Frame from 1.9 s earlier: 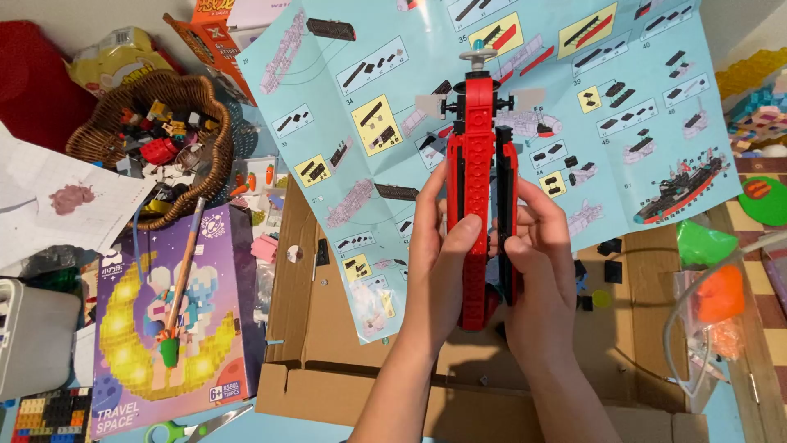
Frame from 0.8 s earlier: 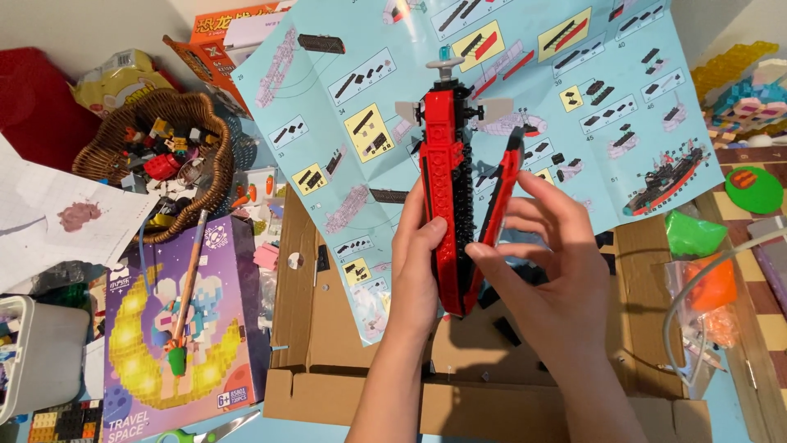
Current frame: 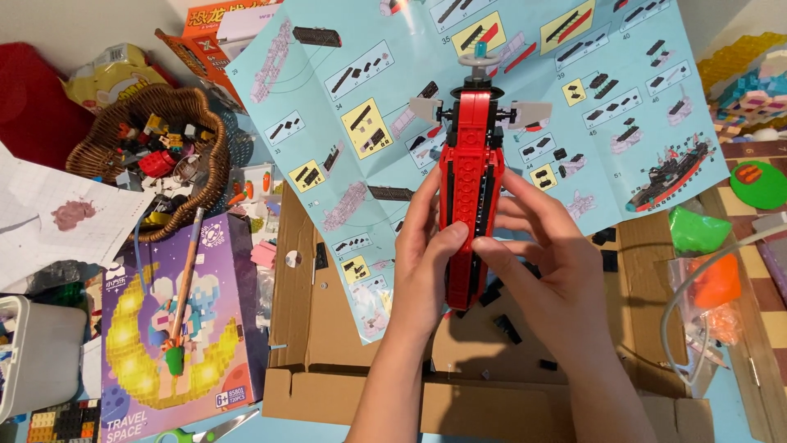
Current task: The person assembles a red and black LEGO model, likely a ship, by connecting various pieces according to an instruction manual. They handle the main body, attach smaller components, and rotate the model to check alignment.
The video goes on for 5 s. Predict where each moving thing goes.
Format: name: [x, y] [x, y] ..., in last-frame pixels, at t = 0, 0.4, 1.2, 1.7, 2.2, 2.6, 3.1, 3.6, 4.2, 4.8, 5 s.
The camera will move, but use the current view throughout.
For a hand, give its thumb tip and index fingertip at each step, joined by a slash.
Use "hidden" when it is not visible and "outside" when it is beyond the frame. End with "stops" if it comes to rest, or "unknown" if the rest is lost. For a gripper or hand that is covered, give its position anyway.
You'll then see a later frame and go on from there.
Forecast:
red and black LEGO ship model: [469, 191] [476, 193] [486, 199] [485, 208] [495, 209] [485, 215] [489, 223] [494, 230] [516, 247] [543, 262] [545, 264]
left hand: [461, 225]/[446, 163] [468, 226]/[453, 162] [469, 231]/[465, 169] [476, 236]/[457, 155] [483, 237]/[468, 158] [459, 220]/[454, 170] [467, 228]/[467, 182] [473, 224]/[469, 178] [542, 278]/[514, 202] [564, 304]/[554, 220] [567, 305]/[553, 221]
right hand: [485, 246]/[504, 175] [491, 239]/[510, 176] [487, 251]/[530, 166] [514, 234]/[525, 171] [518, 240]/[540, 180] [522, 234]/[521, 191] [512, 238]/[524, 203] [535, 227]/[529, 196] [554, 221]/[571, 192] [594, 235]/[522, 200] [593, 237]/[525, 203]

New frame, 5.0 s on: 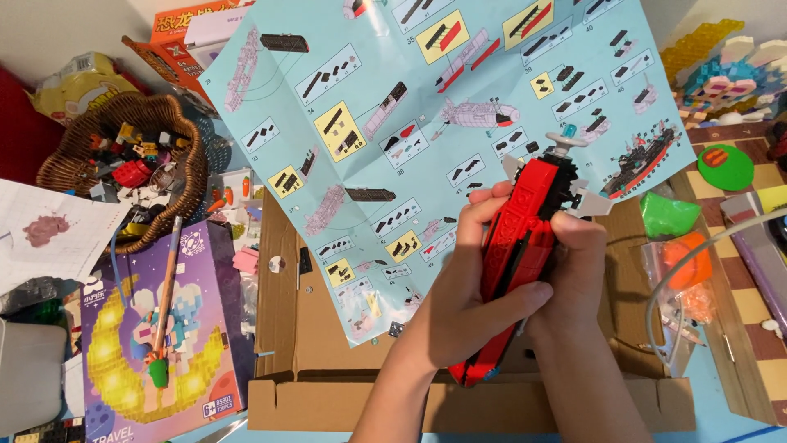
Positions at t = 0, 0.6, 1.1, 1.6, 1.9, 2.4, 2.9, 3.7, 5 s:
red and black LEGO ship model: [518, 255] [509, 244] [518, 246] [507, 244] [508, 246] [471, 242] [477, 245] [493, 220] [464, 222]
left hand: [538, 293]/[523, 213] [532, 269]/[504, 189] [540, 277]/[510, 194] [529, 275]/[504, 193] [529, 271]/[505, 194] [461, 266]/[489, 201] [466, 273]/[489, 209] [464, 235]/[482, 226] [425, 223]/[465, 178]
right hand: [561, 226]/[498, 195] [563, 208]/[467, 179] [559, 226]/[514, 233] [526, 233]/[482, 226] [519, 229]/[503, 234] [484, 244]/[473, 231] [482, 242]/[487, 263] [489, 237]/[517, 178] [456, 255]/[487, 175]

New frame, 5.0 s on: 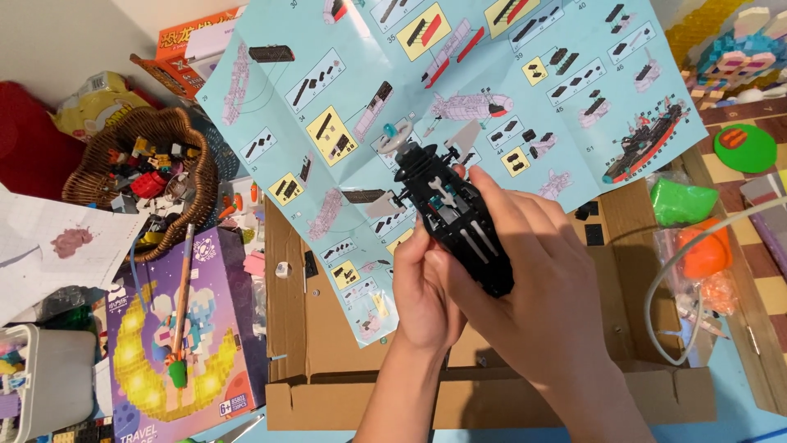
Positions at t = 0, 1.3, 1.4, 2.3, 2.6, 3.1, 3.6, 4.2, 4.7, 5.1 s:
red and black LEGO ship model: [456, 221] [465, 213] [460, 216] [472, 213] [473, 211] [472, 205] [410, 223] [396, 229] [396, 232] [394, 235]
left hand: [420, 224]/[459, 177] [439, 218]/[471, 177] [436, 222]/[475, 209] [440, 219]/[466, 187] [436, 204]/[497, 185] [442, 199]/[509, 185] [339, 211]/[364, 165] [312, 240]/[350, 189] [316, 251]/[353, 198] [314, 251]/[350, 199]
right hand: [446, 256]/[474, 173] [449, 240]/[490, 169] [450, 241]/[486, 171] [462, 236]/[491, 163] [458, 238]/[496, 160] [466, 236]/[503, 150] [472, 292]/[474, 194] [461, 271]/[462, 198] [458, 269]/[458, 204] [454, 270]/[457, 206]

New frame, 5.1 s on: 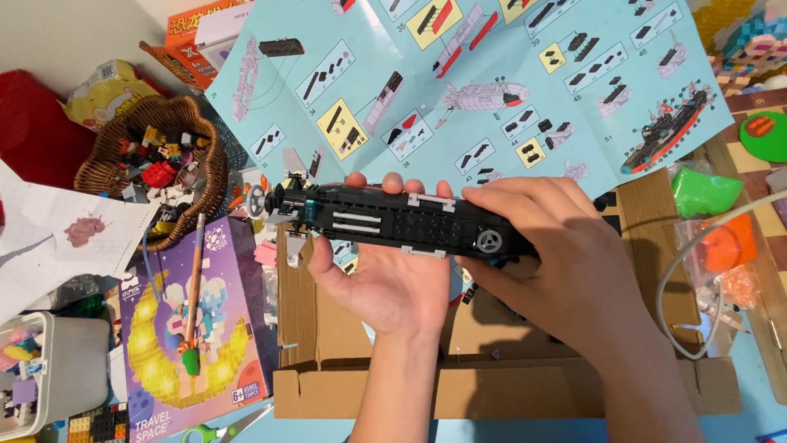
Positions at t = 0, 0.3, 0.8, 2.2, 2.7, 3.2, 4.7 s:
red and black LEGO ship model: [401, 221] [402, 216] [412, 213] [400, 223] [412, 230] [420, 222] [532, 270]
left hand: [320, 237]/[356, 185] [325, 234]/[361, 178] [349, 224]/[377, 170] [401, 257]/[393, 197] [444, 260]/[411, 203] [427, 249]/[415, 182] [577, 292]/[544, 229]
right hand: [461, 258]/[466, 192] [457, 261]/[469, 188] [462, 257]/[479, 199] [463, 274]/[484, 205] [450, 278]/[463, 197] [454, 260]/[470, 199] [608, 211]/[536, 224]

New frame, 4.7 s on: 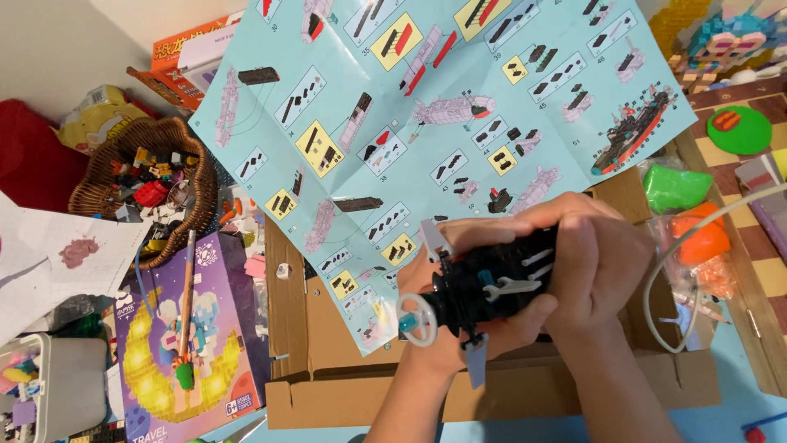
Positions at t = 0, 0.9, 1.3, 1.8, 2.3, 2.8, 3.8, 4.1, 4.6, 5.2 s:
red and black LEGO ship model: [507, 277] [570, 201] [574, 193] [555, 179] [547, 180] [572, 190] [542, 192] [513, 196] [527, 195] [541, 191]
left hand: [548, 296]/[515, 237] [550, 297]/[513, 186] [531, 272]/[509, 171] [501, 259]/[488, 183] [500, 269]/[498, 200] [522, 285]/[535, 224] [517, 249]/[493, 180] [482, 240]/[462, 178] [505, 253]/[470, 181] [506, 262]/[472, 201]
right hand: [573, 217]/[511, 232] [575, 178]/[509, 210] [564, 174]/[510, 193] [586, 172]/[542, 141] [599, 189]/[524, 139] [597, 193]/[641, 158] [542, 214]/[534, 154] [524, 223]/[507, 142] [546, 221]/[517, 152] [508, 234]/[503, 175]

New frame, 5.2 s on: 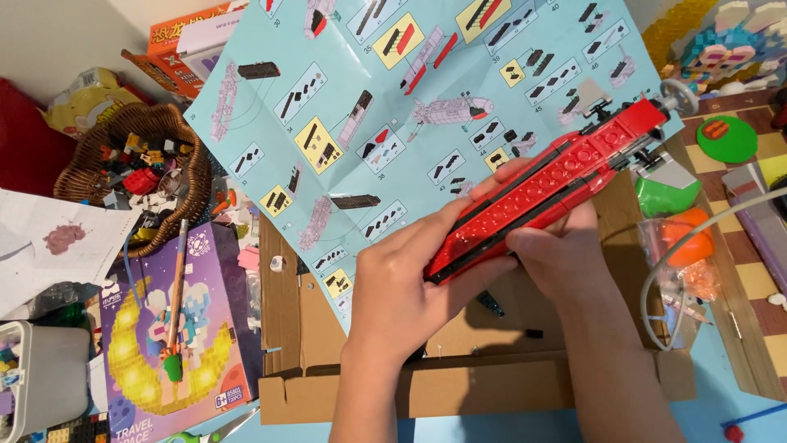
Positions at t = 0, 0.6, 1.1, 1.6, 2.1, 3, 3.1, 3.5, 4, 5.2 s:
red and black LEGO ship model: [541, 194] [575, 189] [591, 189] [571, 166] [591, 159] [551, 111] [514, 103] [415, 170] [377, 210] [359, 226]
left hand: [505, 263]/[474, 202] [517, 262]/[489, 199] [539, 268]/[500, 204] [507, 244]/[474, 183] [532, 264]/[483, 175] [477, 213]/[468, 175] [464, 214]/[473, 183] [388, 204]/[403, 154] [357, 228]/[383, 184] [278, 254]/[346, 197]
right hand: [506, 236]/[503, 177] [533, 249]/[500, 171] [539, 247]/[516, 188] [525, 234]/[511, 156] [567, 219]/[523, 168] [476, 221]/[481, 177] [468, 209]/[470, 163] [467, 237]/[481, 176] [443, 260]/[444, 203] [430, 261]/[434, 200]

